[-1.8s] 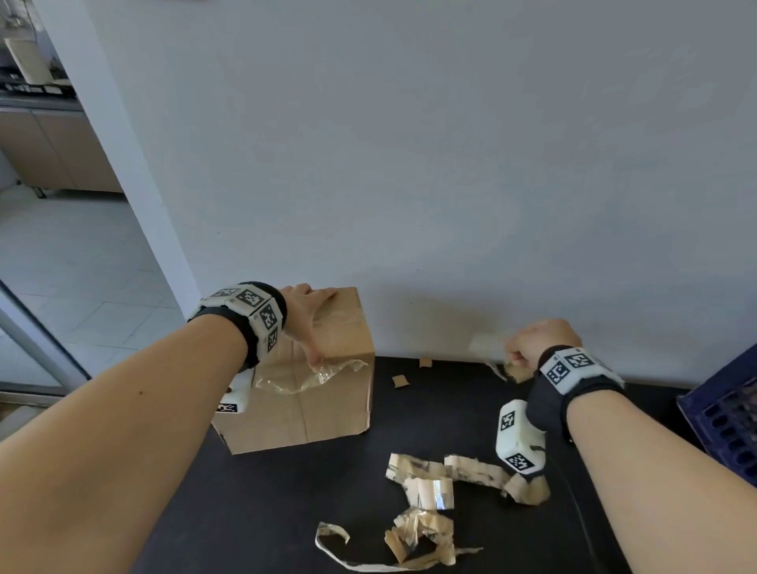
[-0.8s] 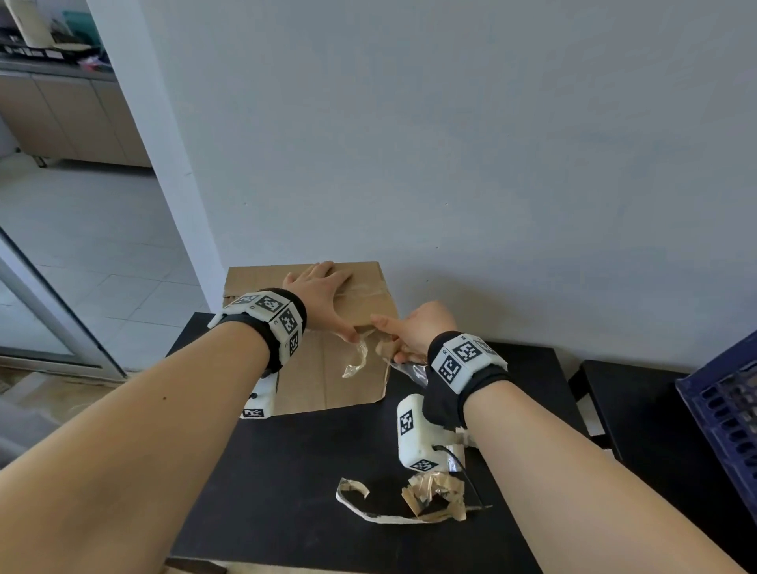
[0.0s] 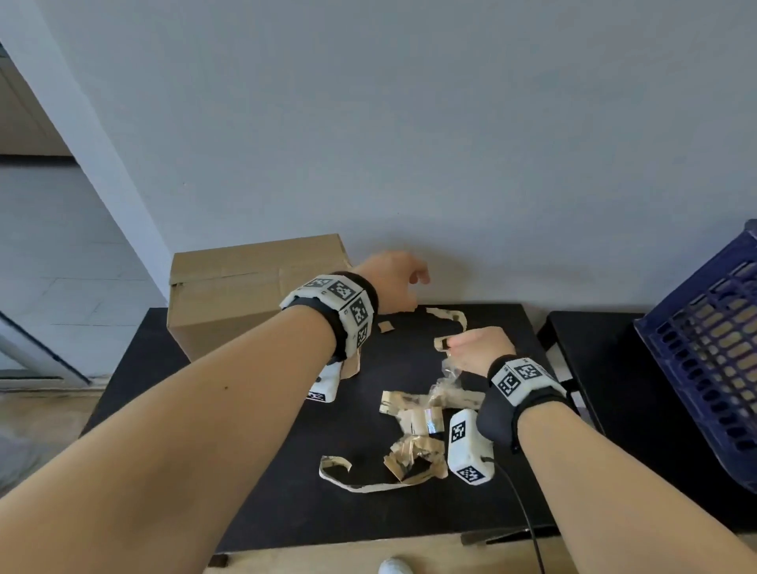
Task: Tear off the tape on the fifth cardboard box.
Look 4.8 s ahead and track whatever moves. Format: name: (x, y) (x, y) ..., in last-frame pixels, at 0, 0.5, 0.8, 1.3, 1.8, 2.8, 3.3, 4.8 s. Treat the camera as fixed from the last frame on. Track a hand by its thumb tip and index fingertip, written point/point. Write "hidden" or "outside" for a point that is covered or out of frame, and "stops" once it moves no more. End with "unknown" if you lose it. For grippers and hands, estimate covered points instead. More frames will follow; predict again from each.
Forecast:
torn tape strip with cardboard bits: (447, 369) (419, 372) (433, 366) (438, 357) (399, 343) (400, 335) (392, 374) (392, 374)
left hand: (415, 299)/(426, 279) (437, 353)/(439, 347) (449, 357)/(447, 348) (434, 265)/(439, 273) (335, 235)/(344, 235) (348, 268)/(324, 237) (351, 286)/(327, 231) (341, 301)/(313, 229)
right hand: (446, 356)/(446, 357) (479, 353)/(477, 348) (459, 353)/(458, 343) (457, 334)/(458, 338) (405, 311)/(400, 305) (412, 311)/(403, 302) (409, 281)/(389, 274) (335, 255)/(335, 252)

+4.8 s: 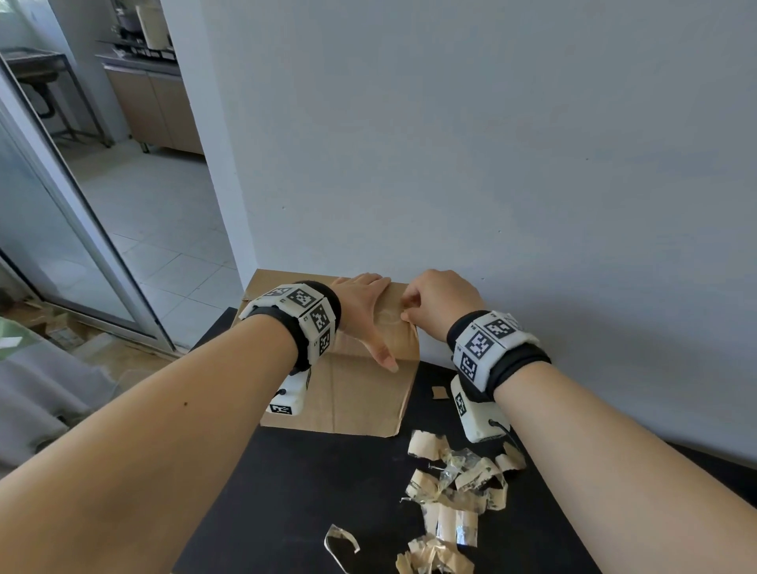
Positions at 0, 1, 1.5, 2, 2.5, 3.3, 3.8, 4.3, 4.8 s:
short piece of packing tape: (405, 322) (405, 322) (405, 322) (405, 322) (374, 323) (370, 324) (400, 319) (450, 353) (484, 416)
left hand: (395, 364)/(388, 278) (387, 361)/(379, 275) (387, 360)/(377, 274) (348, 342)/(348, 271) (347, 343)/(352, 274) (348, 342)/(353, 272) (348, 340)/(352, 270) (348, 337)/(350, 270) (373, 296)/(358, 273)
right hand: (403, 311)/(403, 307) (389, 323)/(386, 316) (387, 318)/(389, 314) (363, 316)/(365, 312) (371, 325)/(367, 326) (358, 323)/(357, 321) (385, 299)/(390, 306) (477, 360)/(478, 357) (495, 412)/(495, 407)

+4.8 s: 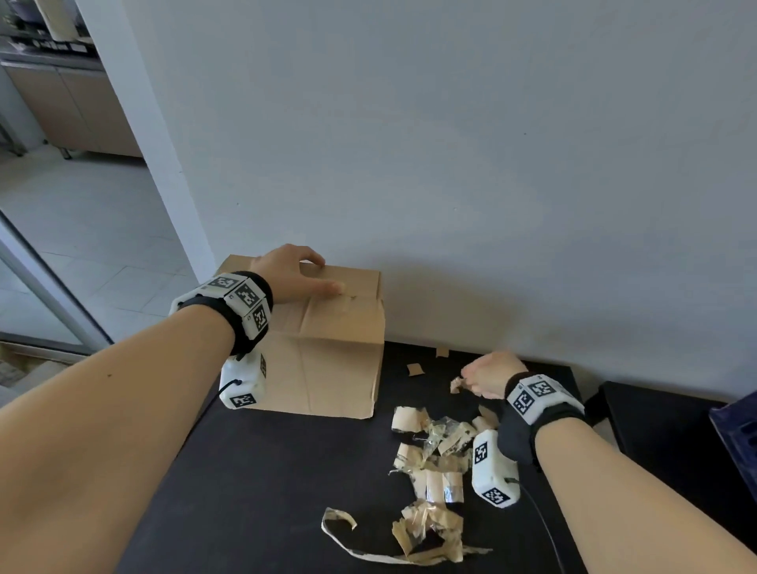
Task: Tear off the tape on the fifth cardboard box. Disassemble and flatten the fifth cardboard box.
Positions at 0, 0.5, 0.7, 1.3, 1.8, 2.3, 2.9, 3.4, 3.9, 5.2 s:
brown cardboard box: (310, 340) (303, 338) (287, 340) (276, 356) (266, 365) (239, 358) (247, 383) (247, 371) (238, 353) (243, 362)
short piece of packing tape: (458, 385) hidden hidden hidden hidden hidden (447, 372) stops
left hand: (341, 284)/(324, 263) (231, 268)/(207, 255) (215, 271)/(205, 286) (200, 313)/(219, 291) (206, 314)/(179, 303) (209, 363)/(155, 299) (205, 371)/(150, 356) (174, 346)/(164, 371) (146, 302)/(155, 293) (171, 334)/(160, 296)
right hand: (468, 378)/(467, 374) (390, 293)/(385, 302) (363, 287)/(363, 304) (335, 336)/(341, 315) (317, 332)/(329, 340) (280, 386)/(332, 296) (265, 408)/(322, 371) (267, 422)/(315, 364) (238, 373)/(335, 327) (339, 382)/(316, 335)

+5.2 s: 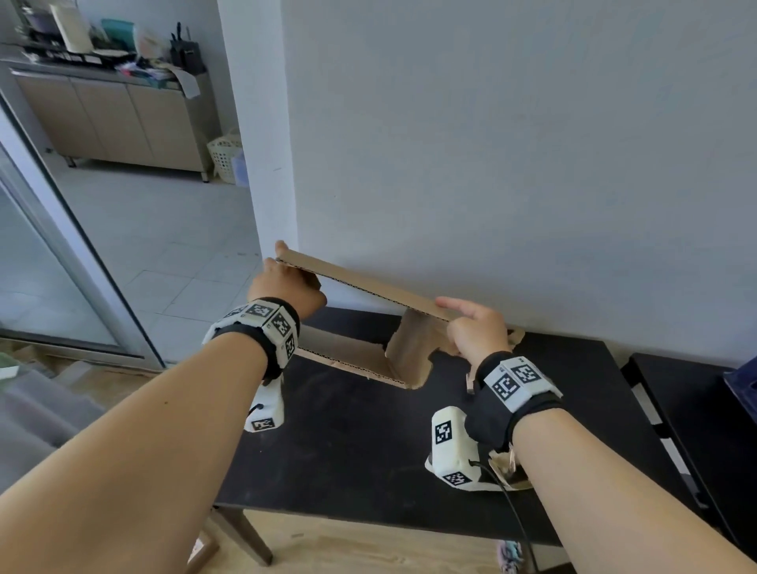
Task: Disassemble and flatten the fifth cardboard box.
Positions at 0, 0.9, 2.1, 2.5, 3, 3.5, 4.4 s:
brown cardboard box: (369, 322) (376, 352) (373, 348) (372, 347) (347, 386) (346, 381) (645, 314)
left hand: (313, 298)/(292, 270) (311, 360)/(321, 337) (268, 351)/(314, 339) (348, 316)/(316, 300) (300, 372)/(251, 342) (274, 354)/(246, 370) (524, 245)/(495, 250)
right hand: (458, 332)/(434, 297) (427, 427)/(419, 339) (418, 385)/(421, 331) (424, 336)/(436, 317) (380, 405)/(372, 392) (416, 371)/(441, 370) outside

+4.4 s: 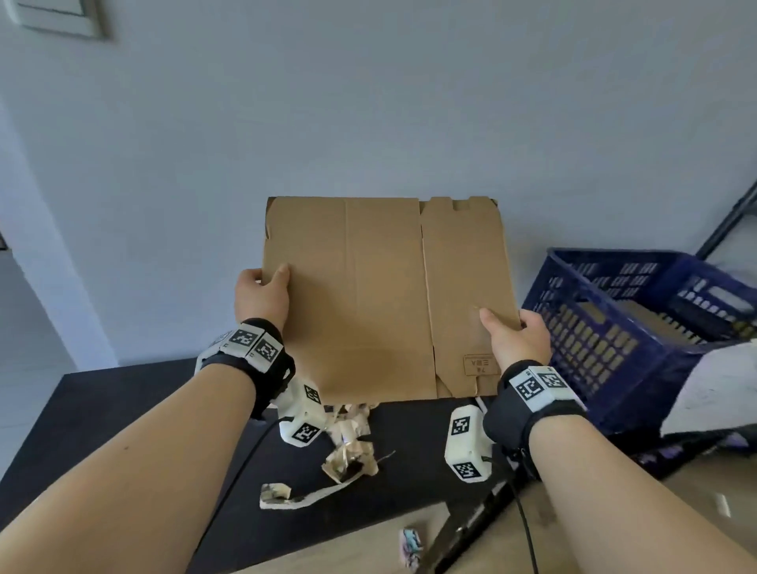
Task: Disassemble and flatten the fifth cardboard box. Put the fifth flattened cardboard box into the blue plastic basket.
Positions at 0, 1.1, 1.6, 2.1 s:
brown cardboard box: (388, 298) (722, 242) (644, 311) (644, 343)
left hand: (283, 262)/(269, 270) (662, 203)/(606, 200) (612, 283)/(578, 282) (616, 305)/(580, 287)
right hand: (486, 307)/(505, 310) outside (715, 290)/(724, 287) (673, 305)/(654, 302)

